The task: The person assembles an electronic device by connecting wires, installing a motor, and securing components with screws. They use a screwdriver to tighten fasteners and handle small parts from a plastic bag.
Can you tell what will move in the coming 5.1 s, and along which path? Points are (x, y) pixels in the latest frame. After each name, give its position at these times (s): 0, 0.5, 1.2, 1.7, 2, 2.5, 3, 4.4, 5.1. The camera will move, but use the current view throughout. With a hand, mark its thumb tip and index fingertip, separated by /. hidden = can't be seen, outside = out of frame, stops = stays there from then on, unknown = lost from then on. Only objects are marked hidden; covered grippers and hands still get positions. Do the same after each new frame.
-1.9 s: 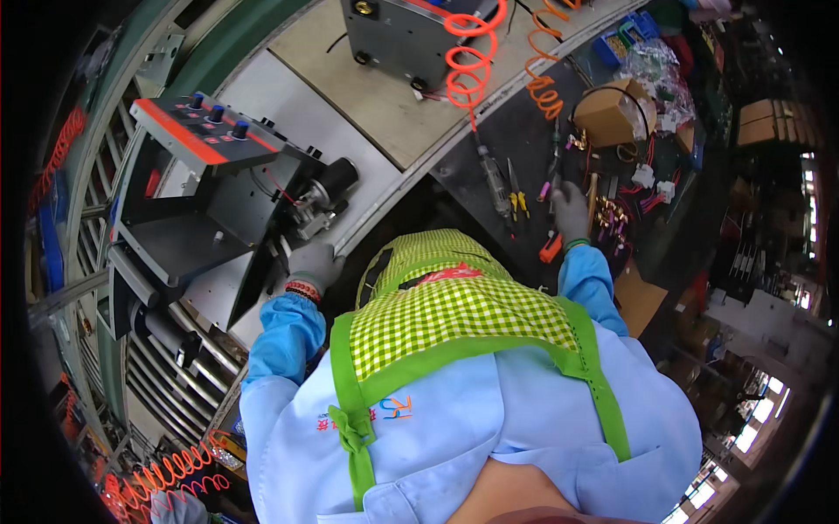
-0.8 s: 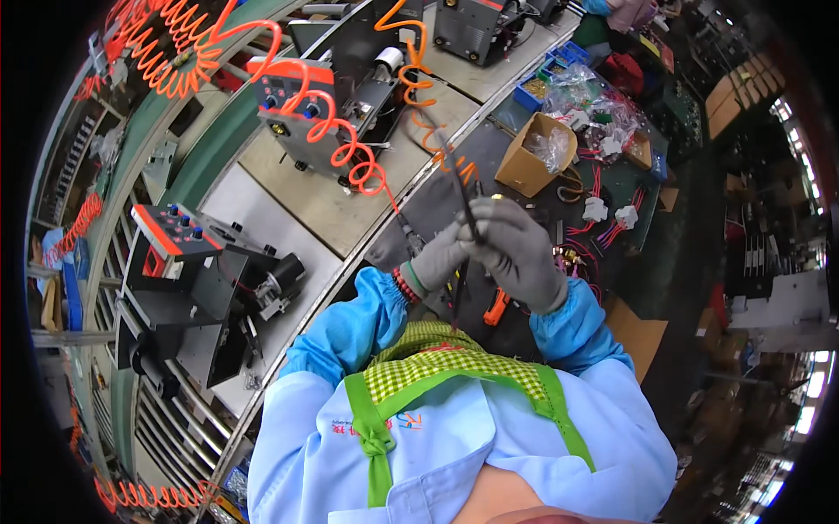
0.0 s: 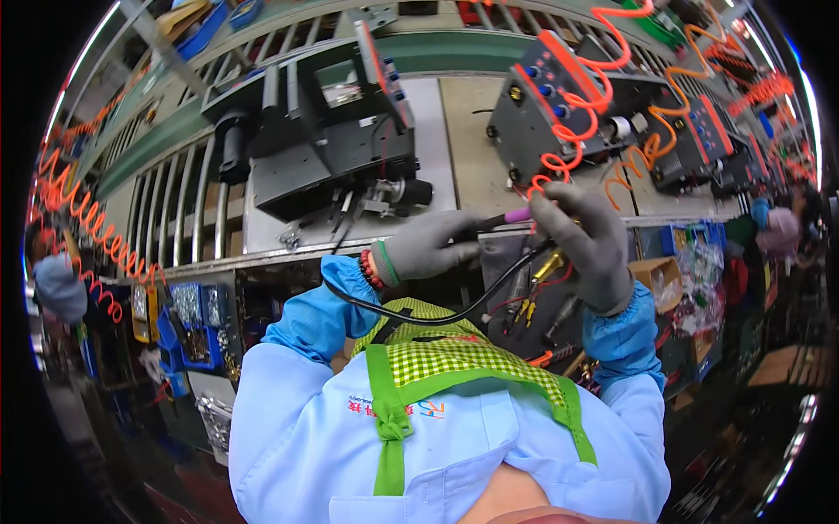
brass connector with black hose and wires: (547, 262) (419, 197) (435, 190) (425, 168) (419, 164) (389, 155) (388, 142) (349, 129) (314, 76)
left hand: (479, 249)/(484, 222) (408, 172)/(390, 152) (412, 188)/(414, 190) (413, 175)/(418, 181) (419, 172)/(423, 179) (424, 173)/(427, 181) (384, 192)/(381, 203) (318, 195)/(332, 190) (302, 103)/(310, 93)
right hand: (546, 240)/(534, 205) (437, 186)/(417, 172) (422, 165)/(408, 155) (418, 149)/(405, 143) (420, 150)/(408, 143) (390, 161)/(385, 146) (403, 132)/(407, 125) (405, 136)/(403, 129) (331, 126)/(327, 101)

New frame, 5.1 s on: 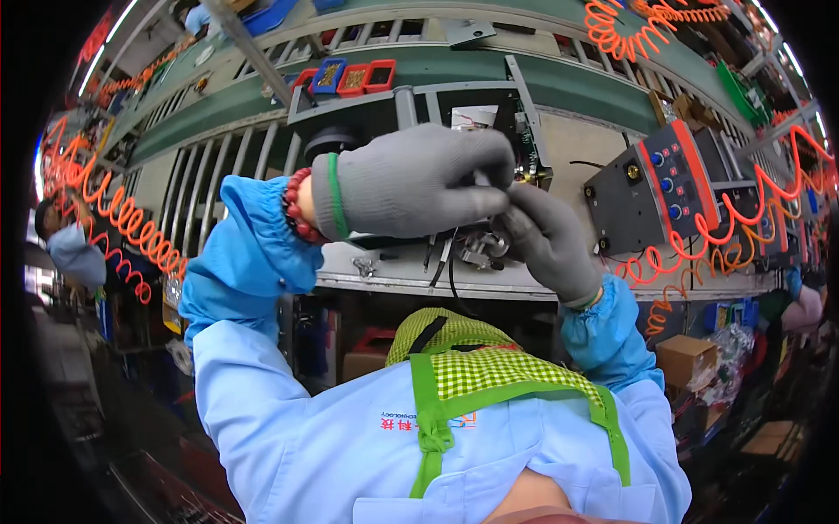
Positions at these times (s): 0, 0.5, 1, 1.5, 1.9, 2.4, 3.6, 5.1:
brass connector with black hose and wires: (522, 174) (496, 189) (487, 208) (490, 197) (493, 198) (498, 203) (496, 203) (524, 187)
open grey welder chassis with orange-trimmed panel: (439, 131) (428, 150) (450, 172) (455, 172) (456, 171) (455, 170) (459, 170) (433, 164)
left hand: (489, 197)/(495, 179) (480, 77)/(482, 75) unknown
right hand: (503, 221)/(495, 178) (512, 170)/(508, 174) (524, 162)/(520, 165) (519, 163)/(515, 165) (527, 160)/(518, 161) (522, 160)/(515, 161) (522, 161)/(513, 163) (472, 226)/(468, 208)

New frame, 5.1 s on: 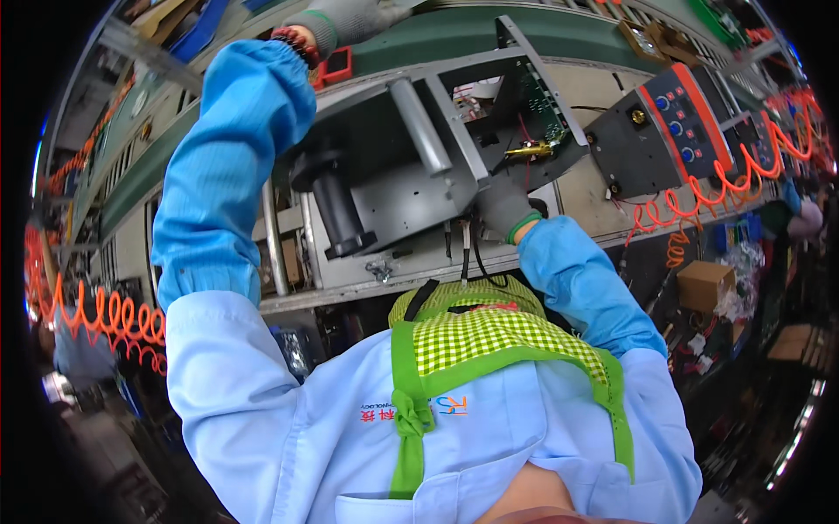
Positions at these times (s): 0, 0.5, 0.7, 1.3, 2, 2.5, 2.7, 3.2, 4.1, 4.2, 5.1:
brass connector with black hose and wires: (530, 151) (532, 153) (540, 173) (534, 159) (526, 148) (525, 146) (527, 148) (529, 143) (541, 144) (537, 143) (526, 145)
left hand: (402, 13)/outside (525, 291)/(500, 240) (571, 313)/(565, 273) (499, 177)/(480, 156) (491, 176)/(488, 168) (499, 176)/(496, 168) (499, 177)/(494, 170) (507, 226)/(504, 209) (511, 194)/(505, 183) (508, 187)/(501, 177) (502, 177)/(494, 170)
right hand: (485, 203)/(475, 185) (498, 212)/(489, 201) (509, 246)/(499, 235) (626, 280)/(621, 223) (554, 211)/(548, 213) (555, 199)/(558, 199) (560, 207)/(565, 206) (502, 178)/(504, 170) (513, 189)/(509, 172) (513, 190)/(505, 170) (498, 183)/(498, 170)

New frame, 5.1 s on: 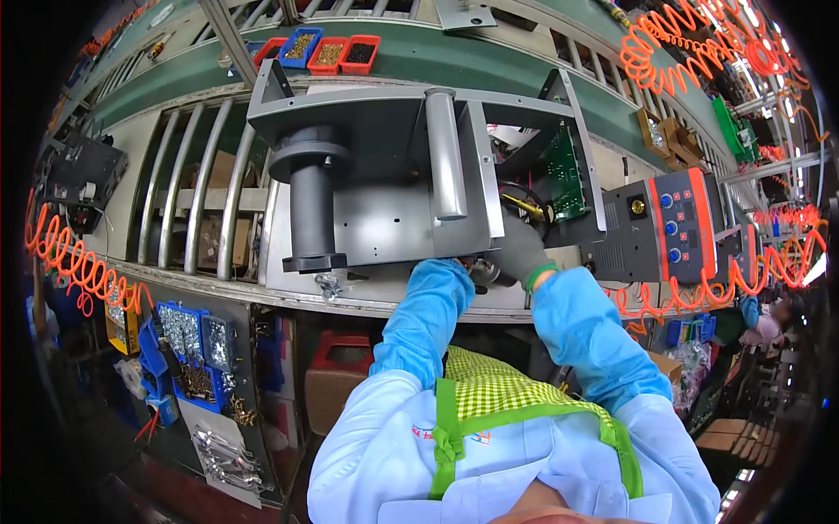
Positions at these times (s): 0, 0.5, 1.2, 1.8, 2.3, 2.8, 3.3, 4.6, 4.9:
brass connector with black hose and wires: (524, 206) (509, 201) (512, 197) (506, 202) (505, 204) (506, 215) (496, 210) (510, 211) (511, 214)
left hand: (487, 229)/(481, 219) (489, 241)/(482, 231) (441, 276)/(433, 276) (360, 308)/(356, 309) (346, 293)/(344, 292) (319, 286)/(316, 286) (343, 288)/(341, 285) (360, 260)/(356, 256) (356, 259)/(350, 255)
right hand: (487, 235)/(491, 222) (508, 242)/(489, 220) (512, 202)/(514, 166) (519, 198)/(521, 182) (514, 197)/(514, 187) (506, 218)/(507, 200) (491, 203)/(500, 186) (499, 191)/(505, 189) (503, 194)/(502, 192)

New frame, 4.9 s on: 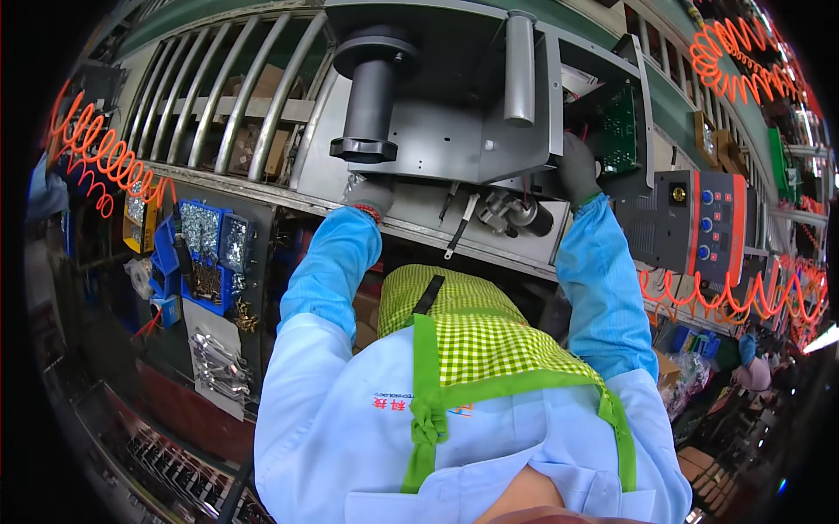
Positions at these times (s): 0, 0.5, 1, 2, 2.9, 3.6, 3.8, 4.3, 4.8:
black and silver wire-feed motor: (522, 215) (522, 215) (501, 210) (501, 213) hidden hidden hidden hidden (505, 212)
open grey welder chassis with orange-trimmed panel: (498, 94) (498, 94) (498, 94) (455, 97) (456, 108) (471, 117) (475, 117) (468, 118) (476, 96)
left hand: (390, 181)/(385, 177) (364, 208)/(354, 210) (361, 244)/(346, 234) (548, 137)/(546, 153) (546, 145)/(550, 159) (559, 155)/(560, 162) (566, 161)/(566, 164) (565, 161)/(569, 166) (483, 219)/(472, 216)
right hand: (549, 138)/(549, 137) (546, 127)/(552, 128) (504, 232)/(510, 205) (503, 201)/(507, 191) (513, 169)/(521, 163) (520, 189)/(527, 183) (519, 219)/(524, 210) (524, 244)/(544, 221) (509, 232)/(530, 200)

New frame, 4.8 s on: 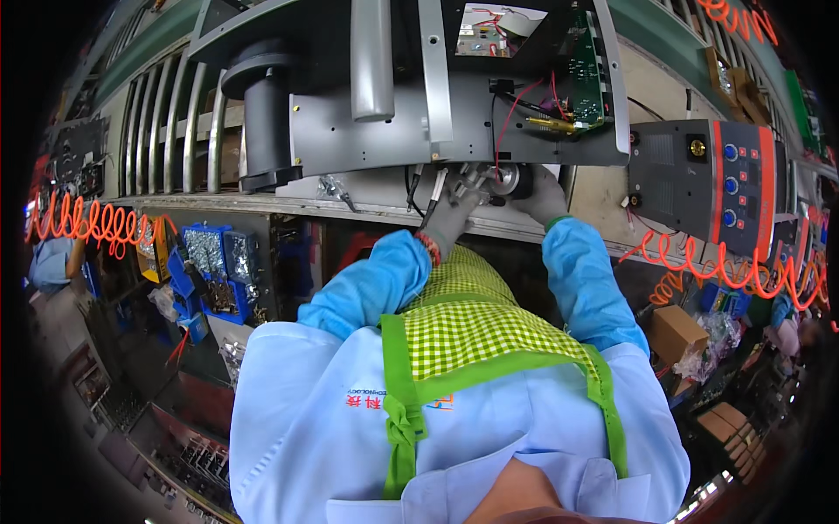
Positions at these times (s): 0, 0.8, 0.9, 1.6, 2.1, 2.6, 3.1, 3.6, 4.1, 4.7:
black and silver wire-feed motor: (505, 179) (585, 277) (584, 269) (538, 214) (528, 156) (528, 130) (487, 77) (467, 60) (429, 66) (429, 66)
open grey welder chassis with orange-trimmed panel: (413, 92) (413, 92) (413, 92) (413, 92) (413, 92) (413, 92) (413, 92) (413, 92) (382, 77) (404, 60)
white pallet board: (400, 181) (400, 181) (400, 181) (400, 181) (400, 181) (400, 181) (400, 181) (400, 181) (417, 166) (445, 152)
left hand: (476, 195)/(467, 191) (535, 274)/(557, 279) (527, 277)/(538, 269) (492, 18)/(495, 9) (509, 12)/(503, 8) outside (304, 5)/outside (471, 157)/(479, 151) (474, 152)/(473, 133) (437, 240)/(451, 213)
right hand: (511, 202)/(531, 163) (569, 346)/(622, 233) (563, 338)/(615, 229) (500, 233)/(547, 167) (482, 166)/(525, 96) (475, 158)/(517, 72) (465, 111)/(486, 39) (442, 100)/(479, 22) (448, 187)/(485, 116) (454, 281)/(457, 283)

